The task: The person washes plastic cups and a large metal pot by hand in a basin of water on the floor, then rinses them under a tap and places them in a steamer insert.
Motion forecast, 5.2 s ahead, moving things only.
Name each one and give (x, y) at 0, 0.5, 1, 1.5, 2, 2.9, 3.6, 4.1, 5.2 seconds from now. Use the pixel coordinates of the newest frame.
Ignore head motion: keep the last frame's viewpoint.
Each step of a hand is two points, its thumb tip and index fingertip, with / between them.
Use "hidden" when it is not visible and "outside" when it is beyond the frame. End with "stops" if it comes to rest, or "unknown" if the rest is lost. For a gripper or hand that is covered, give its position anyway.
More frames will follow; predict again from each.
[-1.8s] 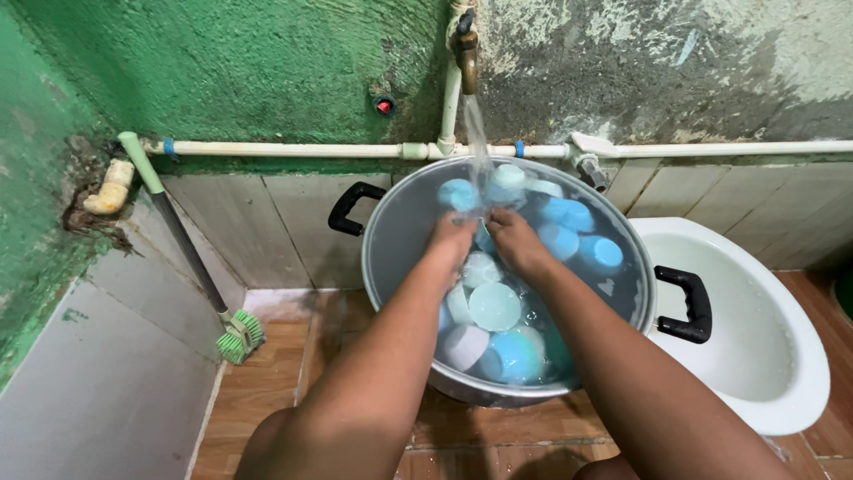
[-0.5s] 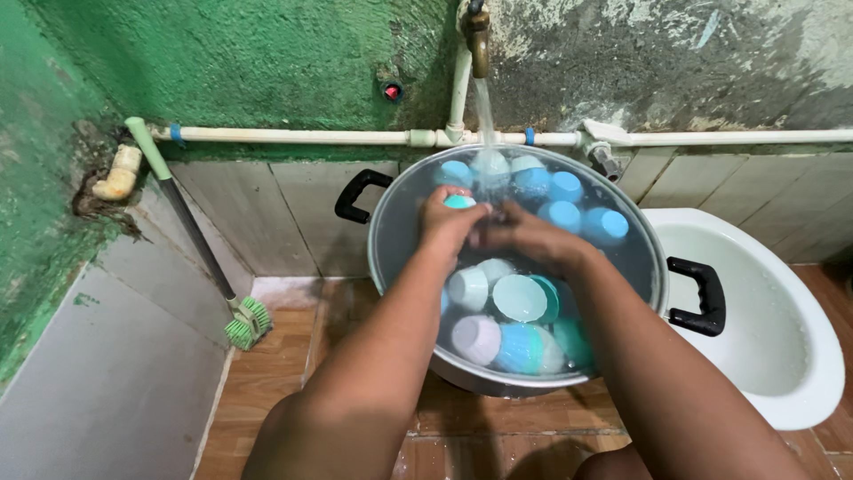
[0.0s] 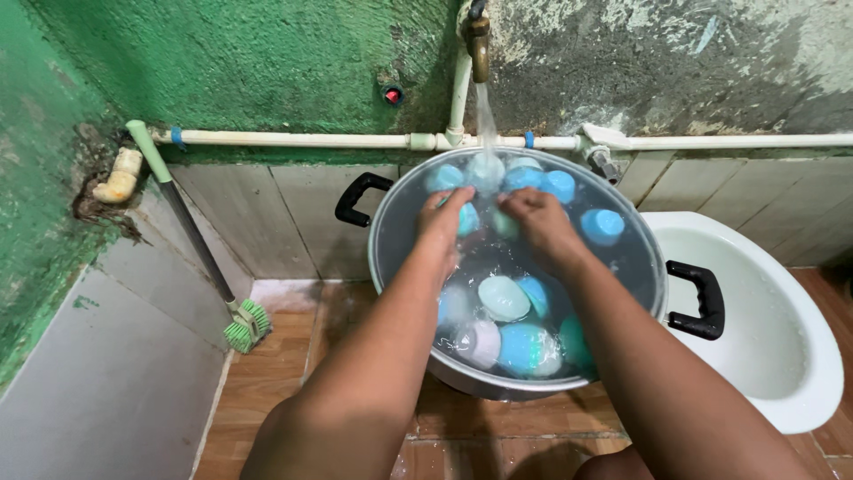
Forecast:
stack of teal and pale green plastic cups: (468, 217) (488, 221) (493, 173) (625, 156) outside hidden hidden hidden hidden
left hand: (469, 191)/(463, 192) (477, 176)/(481, 184) (473, 128)/(475, 140) (601, 125)/(596, 131) outside outside (562, 168)/(565, 149) (463, 209)/(450, 181) (464, 208)/(458, 192)
right hand: (500, 200)/(503, 213) (492, 186)/(476, 190) (490, 140)/(487, 133) (639, 146)/(648, 120) outside outside (576, 182)/(592, 158) (482, 222)/(485, 181) (476, 254)/(470, 235)

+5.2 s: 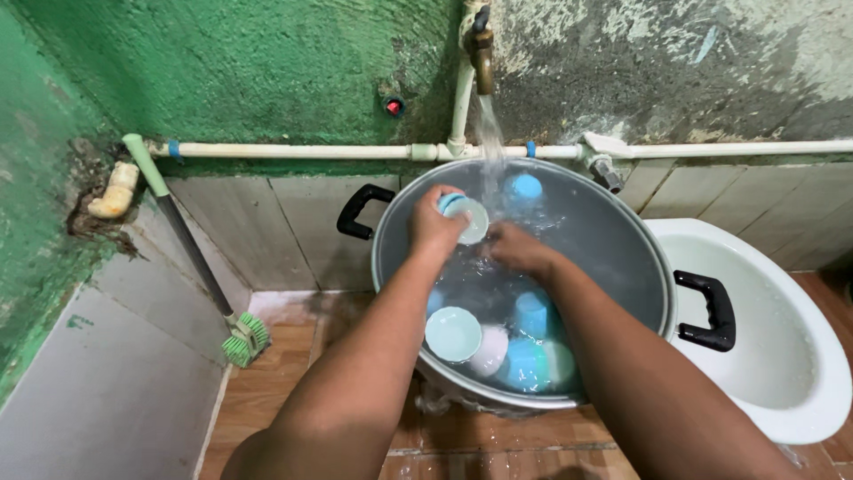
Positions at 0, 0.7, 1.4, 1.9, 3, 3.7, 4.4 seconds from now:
stack of blue and mint plastic cups: (462, 216) (474, 207) (480, 216) (491, 193) (498, 176) (560, 161) outside
left hand: (467, 211)/(461, 195) (499, 221)/(495, 197) (484, 204)/(470, 192) (490, 161)/(484, 164) (478, 138)/(483, 150) (528, 136)/(537, 142) outside
right hand: (479, 258)/(473, 239) (477, 302)/(464, 296) (493, 214)/(489, 185) (472, 221)/(483, 164) (500, 167)/(493, 149) (585, 137)/(576, 123) outside

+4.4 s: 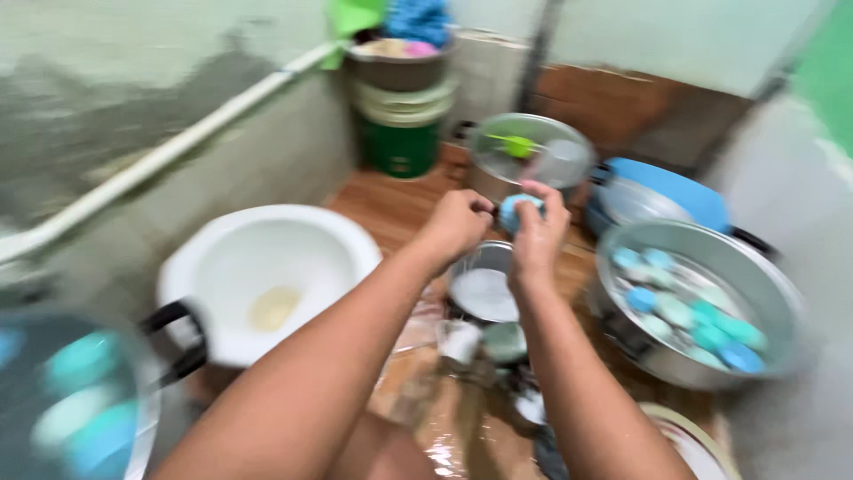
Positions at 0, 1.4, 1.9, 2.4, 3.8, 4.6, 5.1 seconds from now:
left hand: (493, 214)/(494, 209) outside outside outside outside outside outside
right hand: (525, 201)/(529, 187) outside outside outside outside outside outside

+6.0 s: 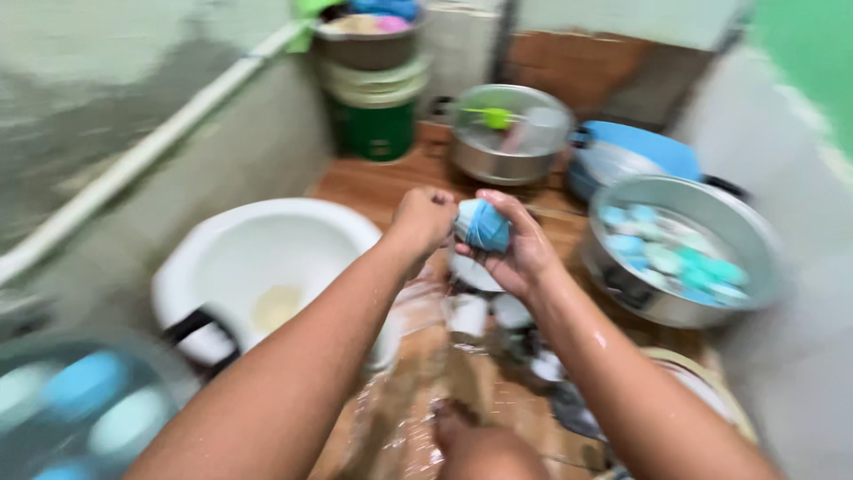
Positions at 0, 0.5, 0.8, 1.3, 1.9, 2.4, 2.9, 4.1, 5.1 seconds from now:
stack of blue and white plastic cups: (482, 225) (727, 265) hidden hidden hidden hidden hidden hidden hidden
left hand: (457, 208)/(458, 213) (642, 222)/(644, 226) (549, 187)/(551, 180) (73, 262)/(85, 257) outside outside outside outside outside
right hand: (502, 198)/(483, 195) (702, 233)/(660, 243) (576, 181)/(567, 187) (109, 255)/(119, 251) (38, 424)/outside outside outside (86, 390)/(63, 391) outside

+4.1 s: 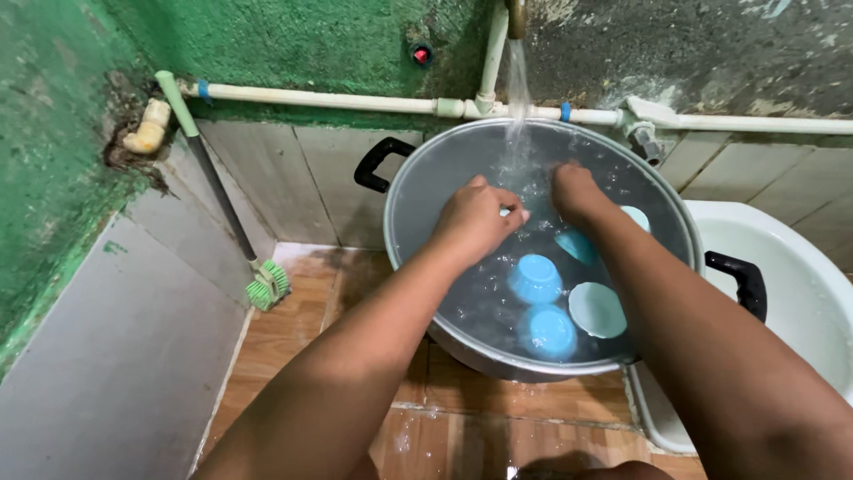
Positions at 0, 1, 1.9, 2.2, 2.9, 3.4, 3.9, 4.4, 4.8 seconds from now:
stack of turquoise, green and blue plastic cups: (507, 213) (514, 157) (527, 134) (522, 126) (544, 147) outside outside hidden hidden
left hand: (527, 216)/(517, 207) (522, 114)/(521, 126) (511, 73)/(509, 96) (528, 88)/(497, 98) (537, 86)/(504, 98) outside/(847, 175) outside outside outside
right hand: (561, 187)/(553, 174) (530, 149)/(527, 128) (533, 82)/(515, 100) (539, 71)/(511, 103) (555, 100)/(539, 99) outside outside outside outside

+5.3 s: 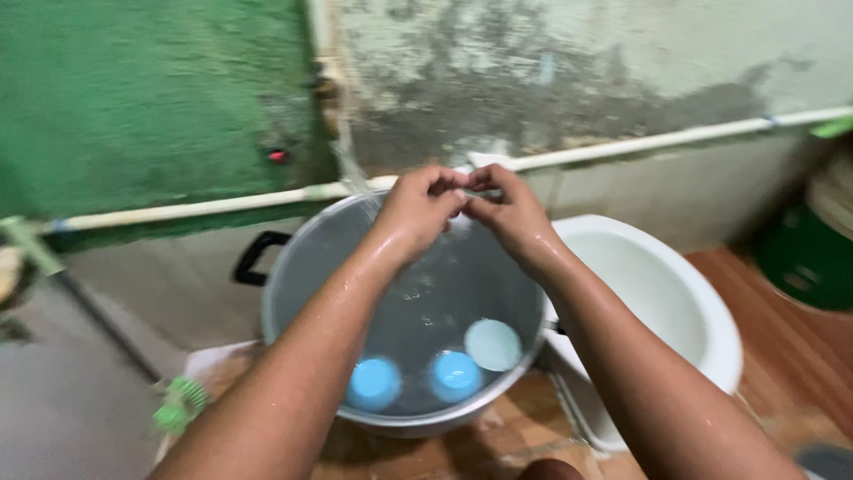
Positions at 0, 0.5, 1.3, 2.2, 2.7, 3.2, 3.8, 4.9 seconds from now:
stack of pink, blue and mint plastic cups: hidden hidden (389, 241) (376, 216) (386, 224) (396, 213) (767, 251) outside
left hand: (461, 195)/(465, 186) (388, 227)/(389, 220) (387, 218)/(394, 224) (371, 180)/(381, 188) (395, 185)/(379, 188) (383, 173)/(375, 178) (656, 192)/(648, 201) outside
right hand: (464, 200)/(465, 182) (429, 249)/(399, 228) (394, 228)/(400, 222) (371, 212)/(376, 196) (381, 220)/(380, 206) (388, 200)/(386, 184) (673, 213)/(702, 187) outside

